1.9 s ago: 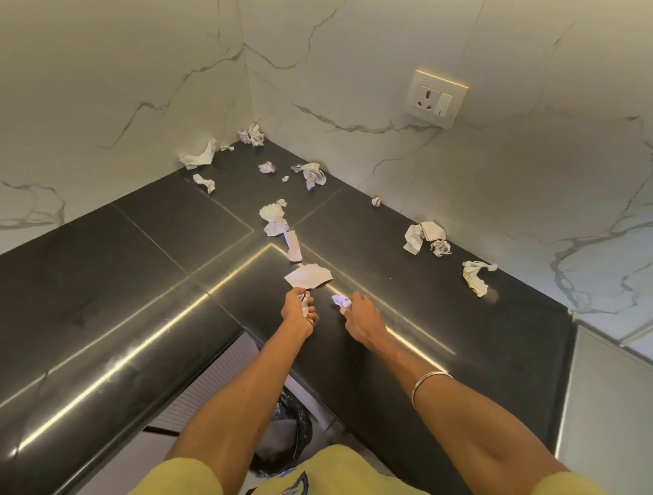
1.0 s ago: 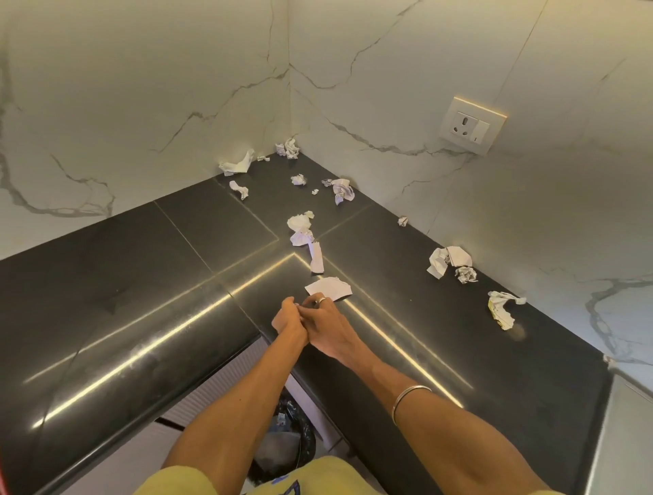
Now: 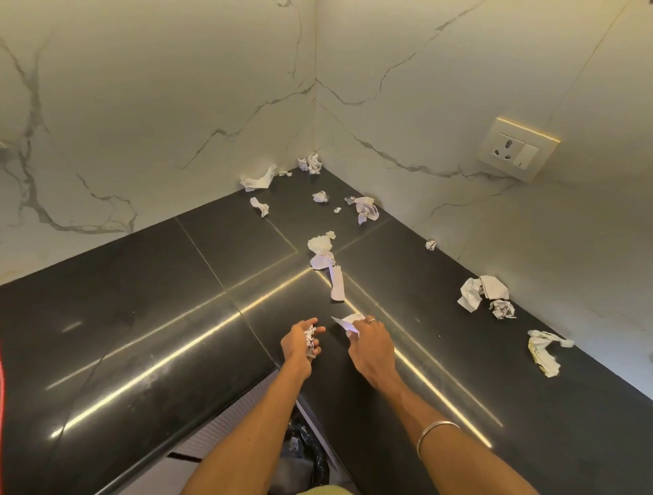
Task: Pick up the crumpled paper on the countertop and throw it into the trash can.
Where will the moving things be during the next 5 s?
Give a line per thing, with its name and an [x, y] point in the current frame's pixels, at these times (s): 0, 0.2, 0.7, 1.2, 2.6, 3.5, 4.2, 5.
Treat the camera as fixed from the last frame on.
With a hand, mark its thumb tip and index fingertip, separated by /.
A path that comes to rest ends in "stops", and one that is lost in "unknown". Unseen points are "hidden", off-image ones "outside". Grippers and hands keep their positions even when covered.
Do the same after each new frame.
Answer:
wad of crumpled paper scraps: [310, 339] [315, 342] [386, 355] [460, 360] [441, 361] [447, 345] [447, 342] [434, 356]
flat white paper piece: [349, 322] [354, 322] [392, 332] [466, 347] hidden hidden hidden hidden
yellow-stained crumpled paper: [544, 351] [544, 351] [544, 351] [544, 351] [443, 352] hidden hidden hidden
folded white paper scrap: [494, 287] [494, 287] [494, 287] [494, 287] [494, 287] [494, 287] [491, 314] [437, 335]
left hand: [310, 329]/[318, 325] [314, 330]/[323, 327] [375, 318]/[399, 329] [467, 336]/[468, 346] [430, 321]/[468, 351] [451, 315]/[455, 330] [436, 302]/[449, 333] [432, 327]/[443, 341]
right hand: [354, 330]/[354, 326] [366, 327]/[366, 334] [394, 344]/[396, 338] [468, 352]/[481, 343] [458, 359]/[452, 344] [484, 305]/[505, 289] [487, 331]/[500, 307] [446, 341]/[444, 328]

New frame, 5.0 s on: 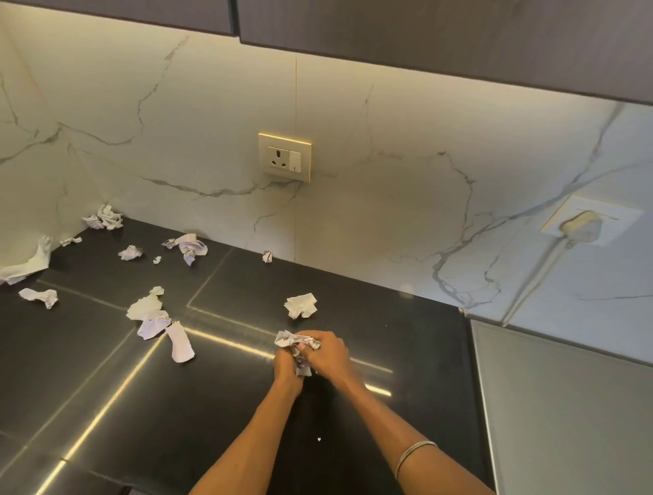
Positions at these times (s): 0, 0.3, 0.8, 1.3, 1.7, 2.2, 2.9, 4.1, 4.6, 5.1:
wad of crumpled paper scraps: [300, 361] [286, 361] [284, 353] [282, 345] [277, 347] [264, 371] [266, 403] outside outside outside
crumpled white paper: [300, 305] [300, 305] [300, 305] [297, 304] [308, 325] [310, 368] [323, 388] outside hidden hidden
left hand: [289, 335]/[303, 343] [271, 334]/[297, 340] [284, 320]/[297, 323] [280, 324]/[282, 333] [278, 326]/[278, 336] [261, 347]/[265, 357] [259, 377]/[271, 390] outside outside outside
right hand: [298, 345]/[294, 334] [297, 355]/[288, 341] [286, 320]/[293, 310] [299, 322]/[296, 297] [304, 328]/[314, 329] [304, 369]/[308, 371] [310, 384]/[317, 383] outside outside outside

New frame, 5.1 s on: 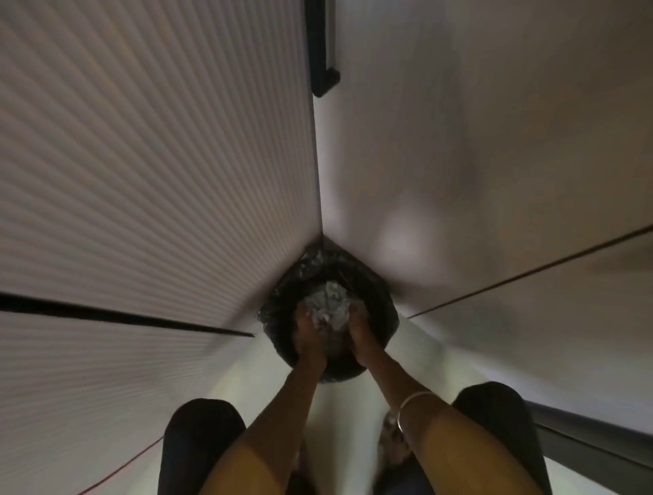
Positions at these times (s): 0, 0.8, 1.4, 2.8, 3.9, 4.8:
left hand: [305, 303]/[314, 313] [308, 295]/[327, 375] unknown
right hand: [349, 303]/[346, 309] [565, 243]/[483, 333] unknown

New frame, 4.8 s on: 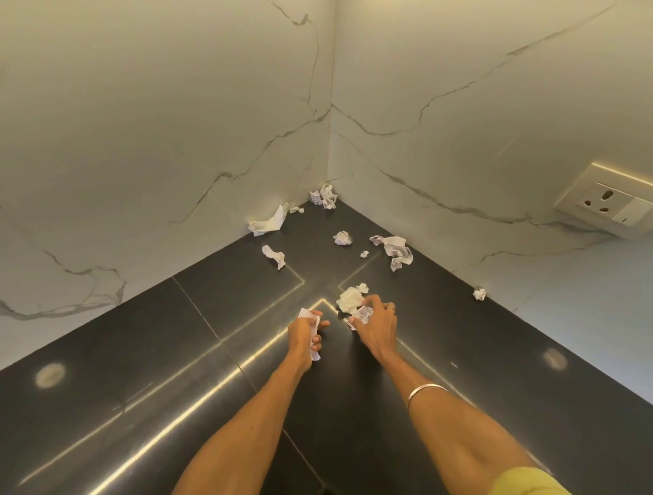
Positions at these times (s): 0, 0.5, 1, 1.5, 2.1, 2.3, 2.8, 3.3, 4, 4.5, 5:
long white paper strip: [312, 334] [319, 340] [317, 348] [317, 338] [316, 341] [318, 344] [313, 336] [310, 336] [349, 343] [379, 328] [371, 316]
crumpled lavender paper: [360, 316] [318, 324] hidden hidden hidden hidden hidden hidden hidden hidden hidden
cream paper scrap: [350, 300] [350, 300] [350, 300] [344, 303] [322, 312] [316, 318] [312, 319] [309, 320] hidden hidden hidden
small white paper bit: [362, 288] [362, 288] [362, 288] [362, 288] [362, 288] [362, 288] [348, 293] [335, 297] hidden hidden hidden
left hand: [313, 329]/[321, 321] [305, 307]/[329, 316] [312, 318]/[321, 325] [311, 306]/[319, 315] [305, 306]/[316, 317] [304, 306]/[317, 320] [304, 302]/[315, 312] [298, 291]/[313, 311] [347, 311]/[354, 320] [383, 300]/[384, 309] [383, 290]/[388, 297]
right hand: [350, 321]/[361, 306] [322, 320]/[330, 322] [332, 316]/[333, 321] [347, 307]/[345, 297] [332, 310]/[328, 309] [323, 317]/[322, 313] [344, 294]/[328, 289] [337, 300]/[333, 297] [351, 325]/[345, 330] [451, 313]/[453, 302] [458, 305]/[474, 290]

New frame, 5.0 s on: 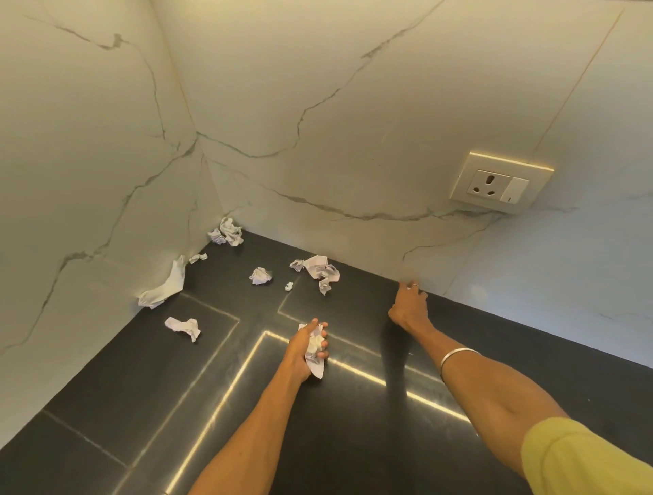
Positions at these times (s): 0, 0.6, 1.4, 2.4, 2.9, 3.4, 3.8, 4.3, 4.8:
long white paper strip: [315, 355] [317, 354] [310, 350] [309, 340] [302, 355] [301, 348] [295, 332] stops
small paper ball: [410, 286] [340, 328] hidden hidden hidden hidden hidden hidden hidden
crumpled printed paper: [326, 278] [326, 278] [326, 278] [330, 308] [291, 337] [293, 326] stops
folded white paper scrap: [316, 265] [316, 265] [316, 265] [316, 265] [316, 265] [316, 265] [315, 266] [316, 274] [321, 283]
left hand: [319, 323]/[326, 329] [304, 318]/[322, 333] [311, 313]/[309, 328] [292, 301]/[302, 319] [263, 320]/[309, 326] [294, 317]/[308, 324] [291, 306]/[291, 313] [294, 308]/[293, 314] [294, 311]/[293, 317]
right hand: [395, 309]/[404, 288] [339, 337]/[334, 324] [328, 298]/[318, 299] [331, 314]/[326, 308] [294, 345]/[289, 338] [303, 330]/[299, 305] [318, 288]/[312, 265] [321, 288]/[318, 285] [322, 296]/[326, 278]

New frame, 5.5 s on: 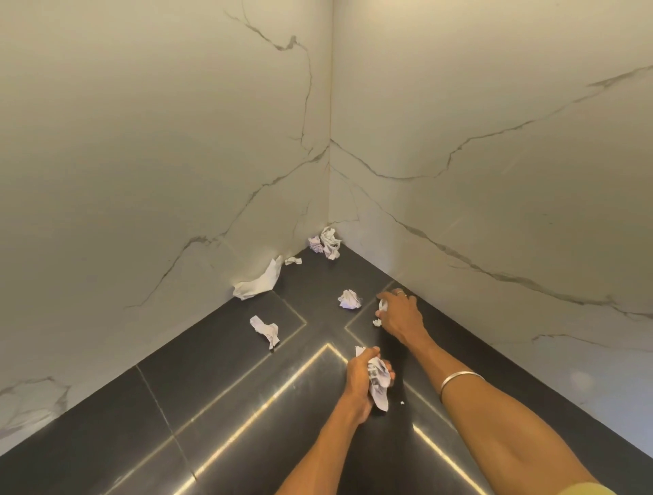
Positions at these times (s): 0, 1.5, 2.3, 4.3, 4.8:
long white paper strip: [379, 386] outside outside outside outside
crumpled printed paper: [379, 371] [348, 486] hidden hidden hidden
folded white paper scrap: [383, 306] [384, 486] outside hidden hidden
left hand: [381, 354]/[382, 363] [344, 472]/[354, 480] outside outside outside
right hand: [382, 311]/[382, 297] [369, 484]/outside outside outside outside

